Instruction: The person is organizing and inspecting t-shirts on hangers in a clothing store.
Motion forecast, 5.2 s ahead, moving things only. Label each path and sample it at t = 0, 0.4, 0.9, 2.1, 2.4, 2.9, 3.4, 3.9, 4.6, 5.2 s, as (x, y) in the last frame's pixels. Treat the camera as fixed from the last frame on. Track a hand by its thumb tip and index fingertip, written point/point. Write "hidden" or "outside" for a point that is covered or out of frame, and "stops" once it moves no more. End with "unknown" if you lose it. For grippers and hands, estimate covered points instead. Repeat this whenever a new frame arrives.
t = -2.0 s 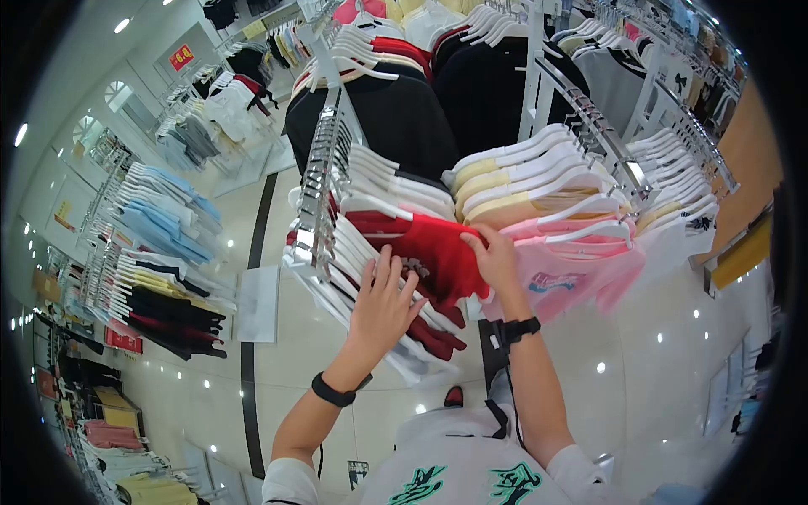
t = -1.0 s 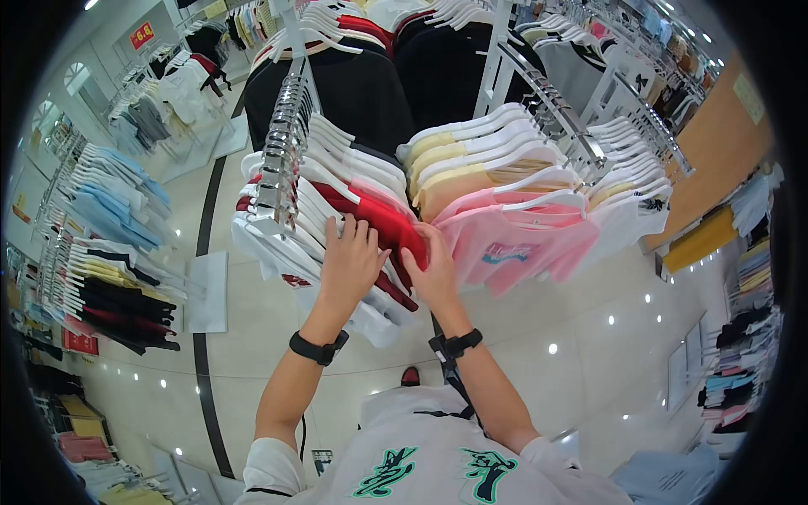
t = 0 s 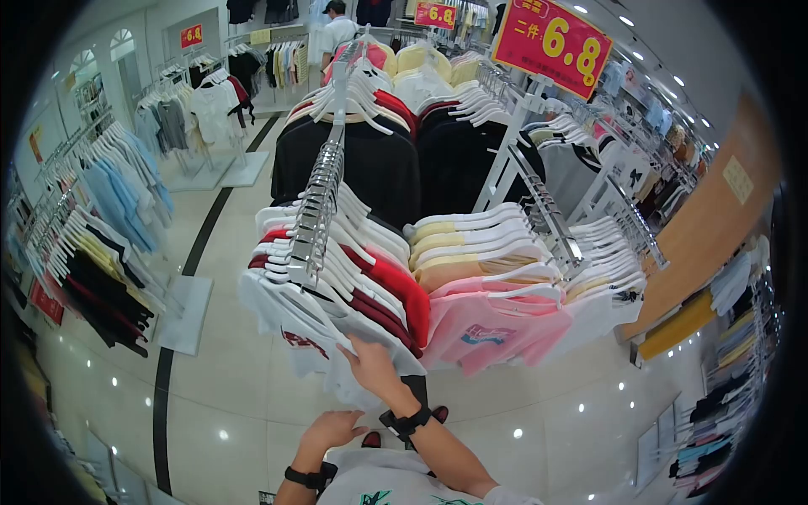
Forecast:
white t-shirt with dark red lettering on hanger: (307, 341) (342, 360) (370, 406) (463, 443) (532, 458) (566, 473) (524, 447) (538, 409) (526, 410) (575, 427)
left hand: (369, 424)/(362, 409) (311, 387)/(293, 359) (340, 400)/(317, 363) (421, 448)/(407, 448) (522, 457)/(508, 455) (554, 465)/(543, 471) (522, 478)/(500, 495) (551, 483)/(515, 489) (526, 478)/(504, 488) (556, 457)/(539, 466)
right hand: (338, 345)/(344, 334) (386, 357)/(391, 347) (430, 412)/(431, 403) (526, 427)/(523, 419) (583, 440)/(583, 433) (604, 457)/(606, 440) (528, 467)/(521, 438) (513, 460)/(510, 435) (552, 408)/(546, 401) (597, 426)/(589, 417)

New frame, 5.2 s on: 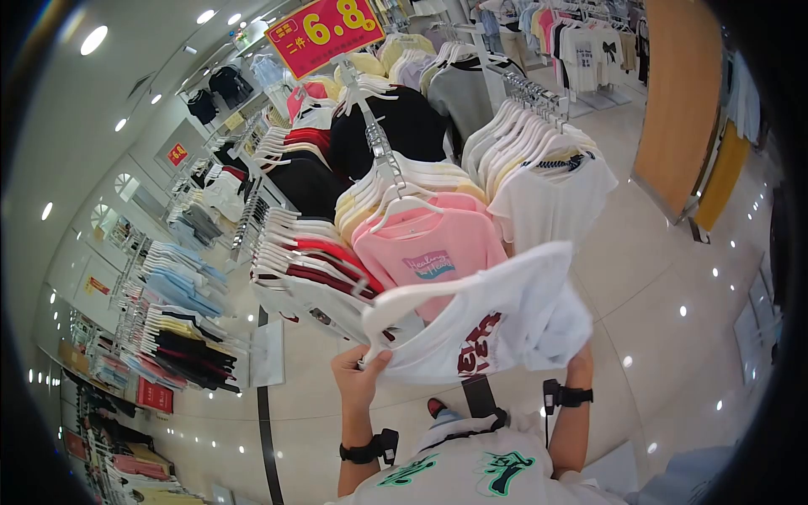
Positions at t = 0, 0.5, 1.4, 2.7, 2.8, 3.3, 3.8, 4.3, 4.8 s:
white t-shirt with dark red lettering on hanger: (486, 326) (466, 355) (492, 340) (490, 353) (490, 356) (500, 332) (517, 323) (501, 333) (487, 332)
left hand: (381, 345)/(375, 357) (379, 365)/(366, 380) (387, 357)/(379, 363) (402, 355)/(390, 364) (410, 356)/(395, 365) (400, 366)/(382, 375) (409, 345)/(398, 348) (394, 346)/(391, 348) (390, 351)/(385, 359)
right hand: (555, 323)/(546, 314) (522, 345)/(514, 337) (595, 313)/(588, 307) (578, 344)/(572, 341) (574, 348)/(570, 344) (592, 315)/(587, 302) (616, 302)/(610, 290) (621, 296)/(609, 278) (608, 308)/(598, 286)

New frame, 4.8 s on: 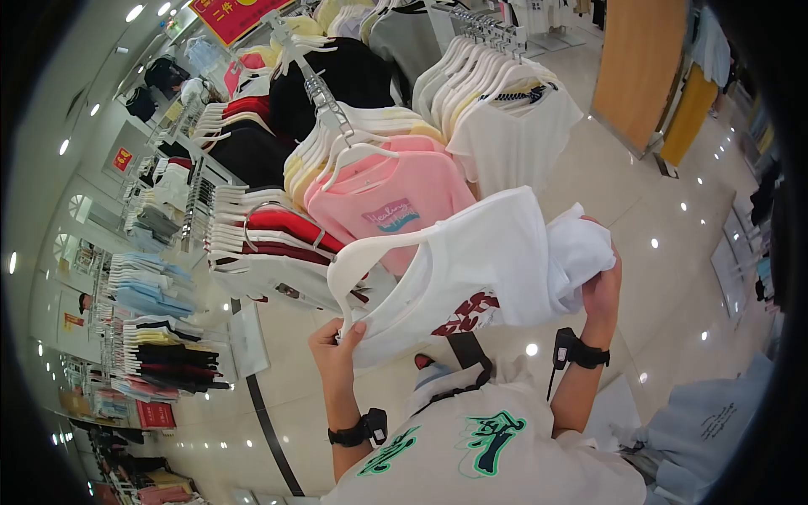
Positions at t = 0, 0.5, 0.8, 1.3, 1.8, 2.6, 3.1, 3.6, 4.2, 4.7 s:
white t-shirt with dark red lettering on hanger: (470, 280) (398, 274) (392, 291) (391, 307) (419, 309) (460, 308) (462, 341) (486, 321) (395, 357) (340, 353)
left hand: (363, 318)/(359, 328) (299, 328)/(307, 330) (293, 334)/(307, 333) (300, 348)/(309, 348) (321, 339)/(320, 353) (386, 346)/(370, 357) (387, 338)/(385, 330) (408, 351)/(407, 327) (352, 368)/(352, 354) (293, 376)/(297, 369)
right hand: (598, 241)/(584, 218) (554, 302)/(543, 289) (542, 298)/(541, 272) (516, 314)/(504, 296) (524, 337)/(526, 328) (532, 266)/(538, 245) (514, 298)/(519, 288) (549, 309)/(554, 300) (467, 317)/(473, 306) (414, 302)/(421, 296)

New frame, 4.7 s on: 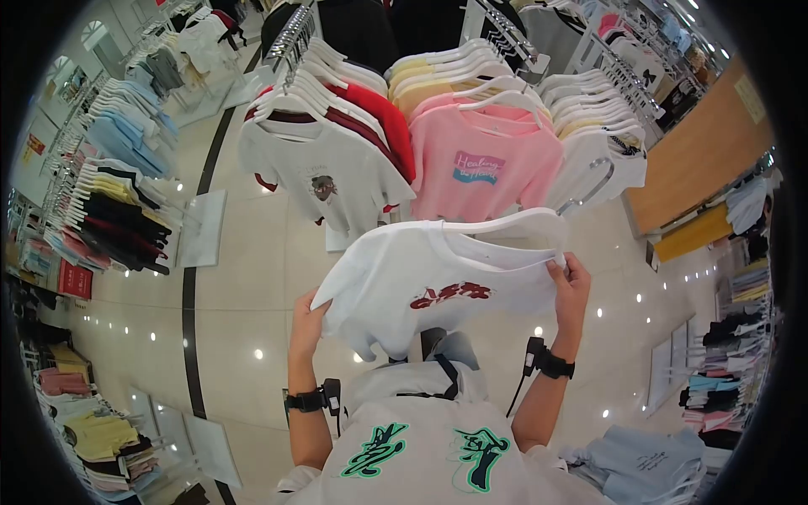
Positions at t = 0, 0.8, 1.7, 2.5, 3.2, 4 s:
white t-shirt with dark red lettering on hanger: (429, 284) (418, 285) (393, 280) (396, 295) (422, 285) (405, 294)
left hand: (329, 294)/(334, 285) (299, 287)/(299, 282) (268, 285)/(274, 297) (254, 287)/(250, 285) (338, 305)/(341, 309) (335, 312)/(337, 306)
right hand: (548, 259)/(550, 257) (546, 275)/(547, 274) (537, 264)/(539, 263) (537, 274)/(545, 268) (524, 279)/(532, 275) (514, 277)/(523, 268)

